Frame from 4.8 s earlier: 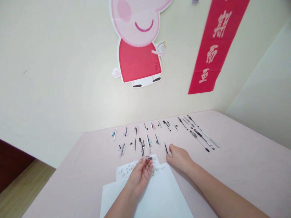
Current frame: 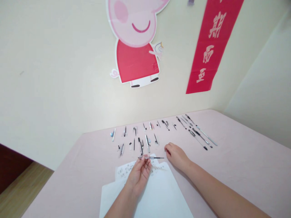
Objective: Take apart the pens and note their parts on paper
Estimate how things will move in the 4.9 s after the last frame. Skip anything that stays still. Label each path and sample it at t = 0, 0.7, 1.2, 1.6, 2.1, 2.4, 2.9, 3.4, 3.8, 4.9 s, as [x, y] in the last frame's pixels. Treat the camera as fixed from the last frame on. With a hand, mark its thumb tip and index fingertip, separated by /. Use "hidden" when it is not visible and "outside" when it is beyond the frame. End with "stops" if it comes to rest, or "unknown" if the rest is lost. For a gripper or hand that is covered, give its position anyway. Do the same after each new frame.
gray click pen: [145, 157] [142, 156] [142, 156] [143, 156] [143, 156] [144, 156] [144, 157] [144, 156] [144, 157] [137, 155]
black ink refill: [156, 157] [152, 153] [152, 153] [153, 154] [154, 155] [154, 155] [154, 155] [153, 155] [154, 156] [146, 152]
clear pen barrel: hidden hidden hidden hidden hidden hidden hidden [160, 141] [165, 146] [162, 149]
left hand: [145, 158]/[145, 156] [141, 157]/[142, 154] [141, 157]/[141, 155] [142, 157]/[142, 154] [143, 157]/[143, 154] [143, 158]/[143, 155] [143, 157]/[143, 155] [143, 157]/[143, 155] [143, 157]/[143, 155] [136, 156]/[136, 154]
right hand: [169, 152]/[165, 152] [165, 152]/[161, 149] [166, 153]/[161, 149] [165, 153]/[160, 149] [163, 154]/[159, 149] [164, 148]/[162, 147] [163, 144]/[159, 141] [160, 141]/[159, 141] [166, 147]/[165, 147] [165, 152]/[163, 152]

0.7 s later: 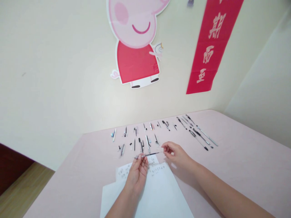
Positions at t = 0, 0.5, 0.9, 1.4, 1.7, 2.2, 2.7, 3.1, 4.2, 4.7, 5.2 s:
black ink refill: [152, 154] [152, 154] [153, 155] [154, 155] [154, 156] [154, 156] [153, 156] [154, 156] [146, 152] stops
clear pen barrel: hidden hidden hidden hidden hidden hidden [160, 142] [165, 146] [162, 150] stops
right hand: [165, 153]/[161, 149] [166, 153]/[161, 149] [165, 154]/[160, 149] [164, 154]/[159, 150] [164, 148]/[162, 148] [163, 144]/[159, 142] [161, 141]/[159, 142] [166, 148]/[166, 148] [165, 152]/[163, 152] stops

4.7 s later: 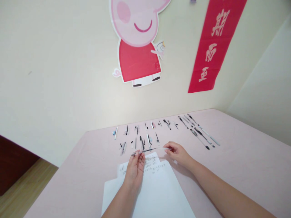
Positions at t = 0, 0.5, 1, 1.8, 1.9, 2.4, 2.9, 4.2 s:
gray click pen: [138, 153] [139, 153] [146, 153] [150, 153] stops
left hand: [138, 153]/[139, 152] [139, 153]/[139, 151] [143, 154]/[143, 151] [145, 154]/[144, 152] stops
right hand: [166, 150]/[163, 150] [165, 150]/[163, 150] [163, 154]/[160, 149] [161, 153]/[164, 152] [162, 152]/[164, 153] [164, 147]/[163, 154] [164, 149]/[164, 155] [164, 149]/[166, 159]

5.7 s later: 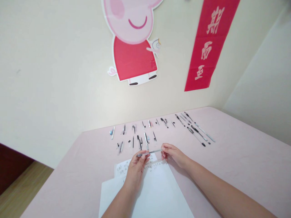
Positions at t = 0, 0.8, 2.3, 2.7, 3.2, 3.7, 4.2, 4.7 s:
gray click pen: [149, 153] [150, 153] [155, 162] [168, 151] [167, 159] stops
left hand: [144, 155]/[145, 152] [148, 158]/[148, 153] [151, 169]/[160, 164] [154, 173]/[159, 169] [161, 191]/[164, 188] [160, 190]/[163, 186] [159, 190]/[163, 184] [158, 190]/[161, 183]
right hand: [161, 148]/[164, 153] [158, 157]/[153, 151] [158, 162]/[151, 149] [160, 152]/[159, 153] [160, 168]/[159, 167] [160, 168]/[159, 168] stops

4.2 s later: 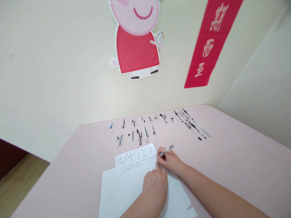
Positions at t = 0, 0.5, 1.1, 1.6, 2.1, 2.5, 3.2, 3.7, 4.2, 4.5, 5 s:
gray click pen: [165, 151] [165, 152] [165, 152] [166, 152] [166, 151] [168, 149] [167, 154] [167, 155] [165, 144] [156, 151] [156, 154]
left hand: [158, 177]/[161, 173] [157, 177]/[160, 172] [157, 177]/[160, 172] [157, 177]/[160, 172] [157, 177]/[160, 173] [156, 177]/[160, 174] [153, 185]/[158, 178] [147, 183]/[151, 174] [146, 185]/[151, 172] [147, 185]/[151, 171] [146, 184]/[152, 169]
right hand: [159, 158]/[158, 159] [159, 158]/[159, 159] [159, 159]/[159, 160] [160, 159]/[159, 160] [160, 159]/[160, 160] [160, 156]/[160, 157] [163, 148]/[161, 146] [163, 151]/[160, 146] [156, 144]/[153, 145] [147, 157]/[146, 158] [150, 160]/[149, 161]

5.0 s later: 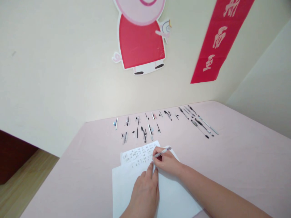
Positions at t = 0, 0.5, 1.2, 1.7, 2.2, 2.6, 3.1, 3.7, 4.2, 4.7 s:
gray click pen: [162, 152] [161, 153] [162, 152] [164, 150] [162, 163] [157, 168] [157, 168] [157, 166] [152, 161] [176, 129]
left hand: [153, 183]/[158, 167] [152, 184]/[157, 167] [152, 184]/[157, 168] [153, 183]/[157, 171] [161, 183]/[161, 169] [164, 188]/[165, 181] [161, 186]/[163, 184] [162, 185]/[163, 178] [158, 180]/[161, 175] [158, 184]/[164, 170]
right hand: [155, 159]/[154, 159] [155, 158]/[154, 159] [156, 158]/[155, 159] [155, 154]/[154, 154] [155, 159]/[148, 153] [155, 165]/[145, 156] [155, 162]/[145, 155] [156, 159]/[146, 151] [152, 165]/[154, 163] [177, 132]/[175, 131]

